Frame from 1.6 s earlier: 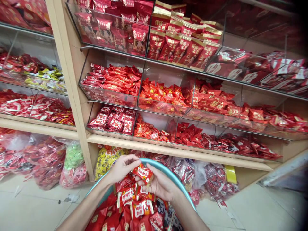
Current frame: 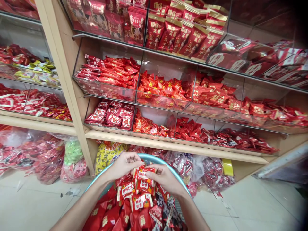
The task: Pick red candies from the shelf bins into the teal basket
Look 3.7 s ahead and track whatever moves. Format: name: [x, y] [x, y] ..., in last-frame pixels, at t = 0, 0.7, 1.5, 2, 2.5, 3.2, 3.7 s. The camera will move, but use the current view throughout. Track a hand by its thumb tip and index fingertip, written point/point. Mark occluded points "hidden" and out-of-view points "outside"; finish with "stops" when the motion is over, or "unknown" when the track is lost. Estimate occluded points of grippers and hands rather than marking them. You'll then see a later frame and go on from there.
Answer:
left hand: [143, 163]/[140, 165] [141, 166]/[137, 169] [135, 154]/[135, 155] [134, 155]/[134, 156] [133, 155]/[134, 157] [136, 152]/[138, 148] [139, 152]/[139, 152]
right hand: [147, 174]/[143, 172] [149, 174]/[154, 183] [154, 165]/[160, 176] [164, 127]/[163, 126] [166, 127]/[165, 128] [151, 167]/[146, 158] [146, 162]/[146, 171]

